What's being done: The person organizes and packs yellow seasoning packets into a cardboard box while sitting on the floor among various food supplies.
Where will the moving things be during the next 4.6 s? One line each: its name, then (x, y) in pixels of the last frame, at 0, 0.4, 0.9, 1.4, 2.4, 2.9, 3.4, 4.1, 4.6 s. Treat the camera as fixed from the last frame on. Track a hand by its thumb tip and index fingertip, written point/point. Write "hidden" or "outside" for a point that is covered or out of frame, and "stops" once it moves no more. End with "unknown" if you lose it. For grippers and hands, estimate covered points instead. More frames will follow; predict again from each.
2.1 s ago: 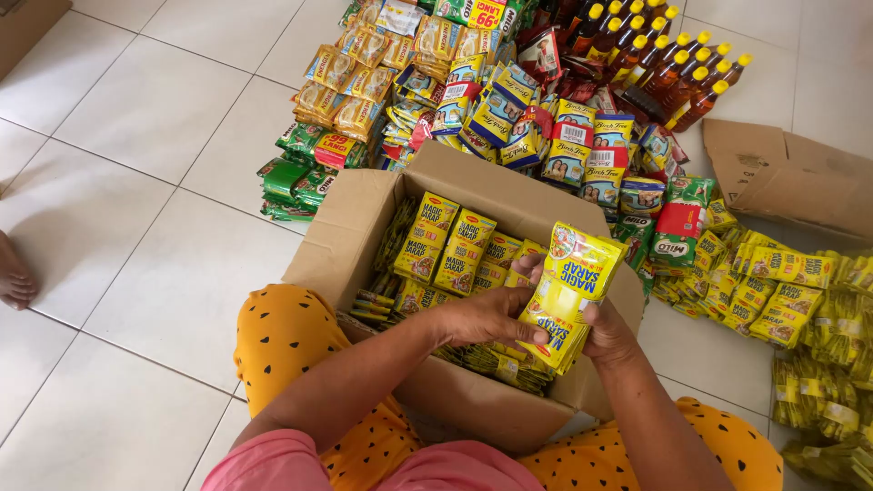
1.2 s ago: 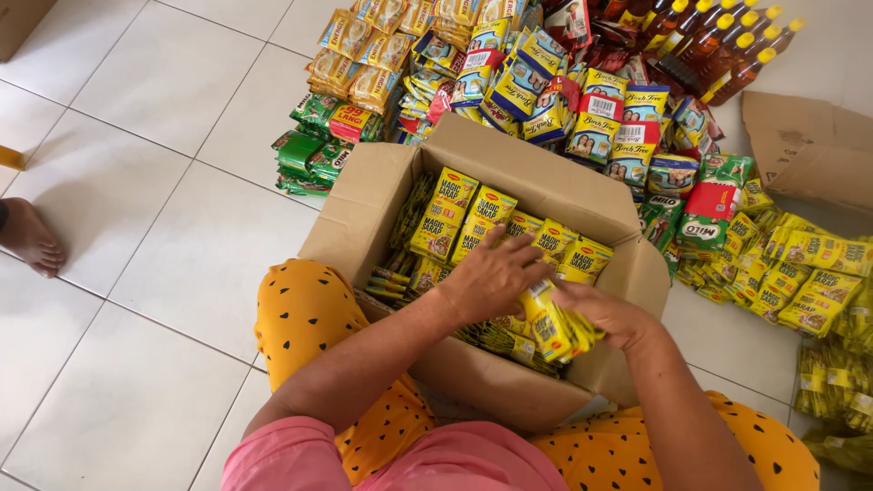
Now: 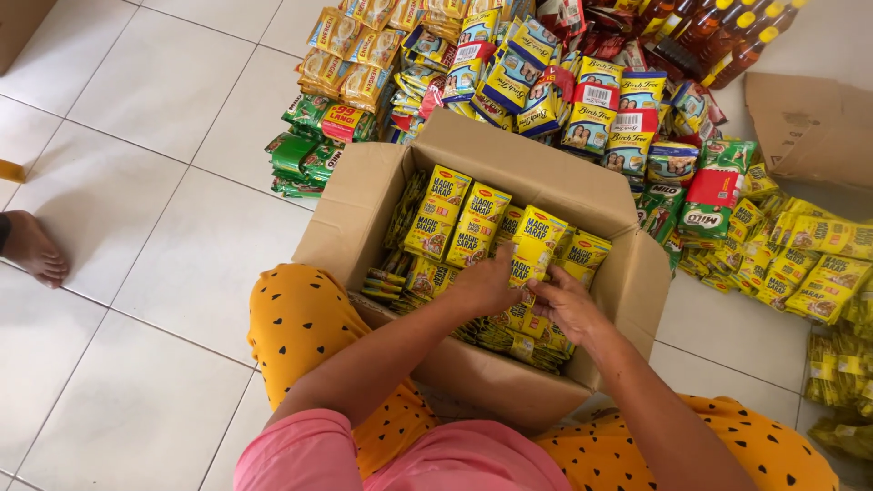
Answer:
yellow Magic Sarap packet bundle: (533, 250) (518, 240) (517, 242) (518, 242) (513, 244) (511, 247) (502, 239) (494, 233) (514, 241)
left hand: (525, 296)/(505, 243) (505, 291)/(492, 239) (492, 272)/(487, 253) (493, 275)/(489, 253) (489, 282)/(495, 268) (484, 274)/(494, 259) (493, 284)/(491, 273) (542, 287)/(547, 270) (696, 277)/(695, 231)
right hand: (532, 281)/(530, 268) (514, 273)/(514, 256) (509, 275)/(513, 253) (503, 287)/(507, 260) (537, 223)/(543, 223) (541, 243)/(550, 227) (503, 290)/(505, 266) (647, 278)/(636, 247) (757, 252)/(745, 244)

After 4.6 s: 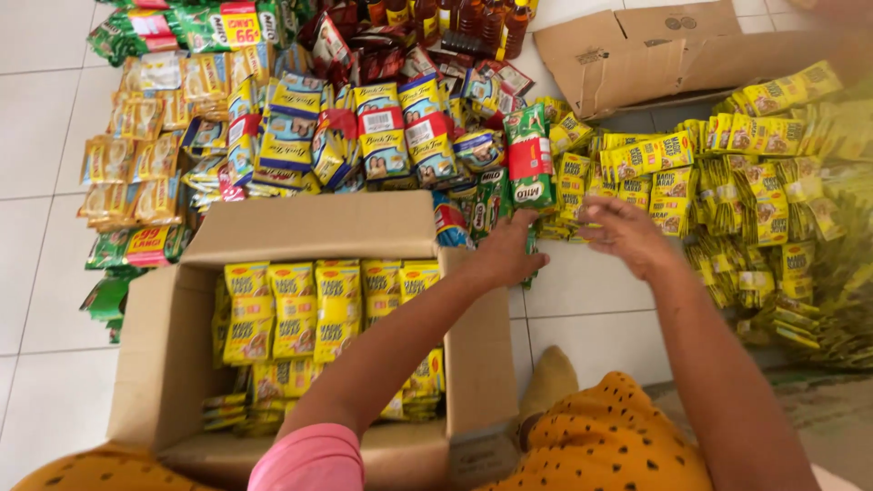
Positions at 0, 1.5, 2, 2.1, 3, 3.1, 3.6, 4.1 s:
yellow Magic Sarap packet bundle: hidden (580, 163) (590, 142) (590, 142) (632, 127) stops
yellow Magic Sarap packet bundle: (572, 184) (572, 184) (534, 159) (535, 160) (555, 168) (544, 169) (548, 201) (560, 204)
green Milo sachet bundle with red band: (529, 157) (483, 178) (495, 167) stops
green Milo sachet bundle with price label: (490, 202) (490, 202) (490, 202) (490, 202) (520, 198) (518, 197) (508, 193) (505, 194)
left hand: (545, 261)/(530, 212) (522, 214)/(522, 176) (556, 201)/(524, 158) (553, 207)/(528, 162) (553, 258)/(538, 194) (550, 260)/(538, 197) (509, 231)/(532, 195) (502, 230)/(519, 201)
right hand: (593, 211)/(585, 203) (504, 239)/(500, 232) (553, 215)/(561, 174) (555, 209)/(561, 180) (541, 185)/(554, 150) (528, 179)/(540, 144) (537, 198)/(551, 176) (558, 201)/(564, 186)

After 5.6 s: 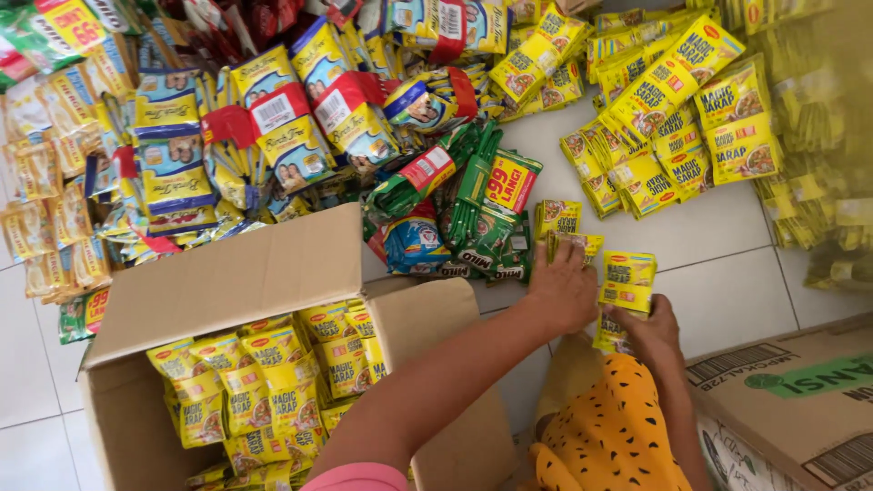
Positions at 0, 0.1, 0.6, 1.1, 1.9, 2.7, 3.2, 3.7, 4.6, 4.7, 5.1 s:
yellow Magic Sarap packet bundle: (625, 297) (630, 298) outside outside outside outside (236, 458) (324, 360) (362, 313) (365, 307) (369, 300)
yellow Magic Sarap packet bundle: (578, 254) (582, 252) (569, 302) (545, 392) stops
left hand: (599, 305)/(584, 265) (621, 309)/(589, 259) (488, 334)/(500, 289) (177, 488)/(257, 364) (265, 408)/(277, 332) (255, 392)/(276, 334) (247, 361)/(273, 318) (351, 371)/(359, 307) (380, 362)/(363, 343) (377, 360)/(360, 345) (371, 377)/(346, 345)
right hand: (609, 306)/(635, 303) (623, 303)/(647, 293) (531, 406)/(525, 301) outside/(344, 398) (314, 404)/(319, 336) (326, 398)/(333, 358) (315, 402)/(320, 365) (365, 348)/(369, 309) (398, 346)/(397, 310) stops

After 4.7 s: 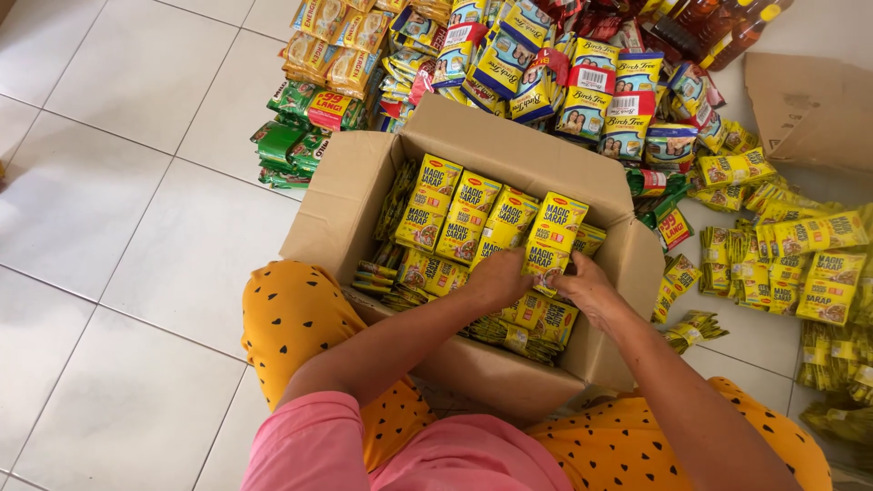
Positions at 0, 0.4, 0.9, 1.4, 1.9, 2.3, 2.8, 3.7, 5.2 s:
yellow Magic Sarap packet bundle: (552, 241) (550, 241) (544, 242) (540, 240) (534, 236) (534, 228) (543, 230) stops
yellow Magic Sarap packet bundle: (689, 330) (689, 330) (689, 330) (689, 330) (689, 330) (689, 330) (689, 330) (684, 324) (634, 289)
left hand: (537, 281)/(518, 268) (528, 289)/(517, 260) (518, 291)/(527, 262) (516, 290)/(527, 263) (507, 285)/(524, 264) (551, 291)/(576, 252) (735, 325)/(728, 280) (665, 348)/(655, 332) (595, 334)/(587, 283)
right hand: (548, 280)/(550, 262) (541, 281)/(545, 258) (538, 282)/(546, 264) (534, 278)/(545, 259) (531, 279)/(558, 247) (644, 272)/(664, 235) (830, 322)/(817, 302) (667, 327)/(672, 329) (609, 331)/(627, 259)

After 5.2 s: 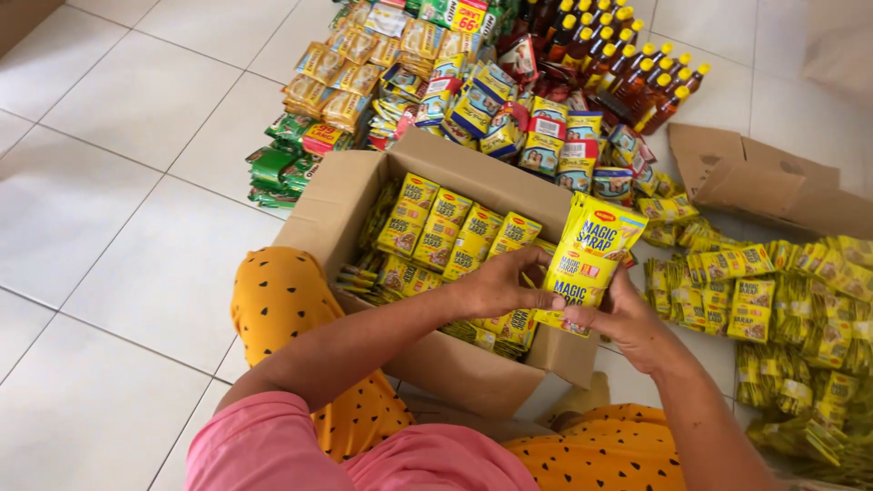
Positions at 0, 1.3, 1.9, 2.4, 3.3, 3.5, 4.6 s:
yellow Magic Sarap packet bundle: (588, 262) (551, 241) (552, 271) (558, 265) (550, 264) (550, 262) (555, 248)
left hand: (560, 306)/(554, 273) (530, 280)/(522, 253) (539, 291)/(536, 285) (538, 287)/(543, 285) (526, 317)/(522, 283) (528, 321)/(525, 285) (668, 307)/(646, 277)
right hand: (571, 307)/(585, 254) (549, 281)/(566, 249) (553, 288)/(564, 278) (547, 287)/(577, 288) (547, 298)/(553, 285) (548, 301)/(544, 293) (691, 272)/(692, 269)

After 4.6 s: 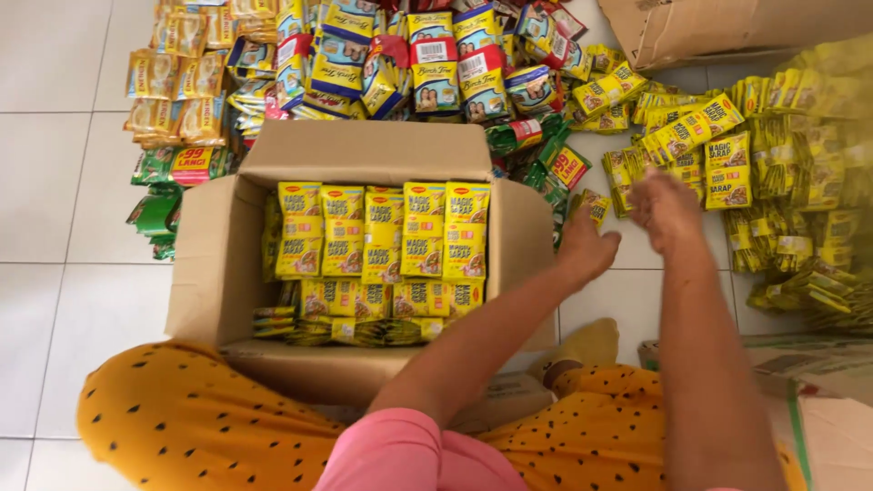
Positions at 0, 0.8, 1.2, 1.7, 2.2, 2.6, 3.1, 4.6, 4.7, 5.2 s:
yellow Magic Sarap packet bundle: (588, 211) (592, 211) (602, 198) (633, 125) (462, 264) (398, 284) (346, 252) (364, 285) stops
left hand: (619, 231)/(591, 200) (597, 239)/(575, 218) (601, 216)/(593, 212) (620, 188)/(597, 151) (441, 305)/(364, 216) (412, 324)/(376, 257) (367, 295)/(310, 235) (316, 284)/(304, 251) (316, 283)/(301, 250) (321, 280)/(293, 255)
right hand: (639, 179)/(641, 172) (587, 239)/(586, 241) (608, 208)/(621, 214) (652, 150)/(683, 148) (503, 229)/(499, 206) (405, 262)/(408, 228) (362, 248)/(368, 220) (407, 292)/(406, 284) (409, 292)/(408, 287) (405, 295)/(414, 292)

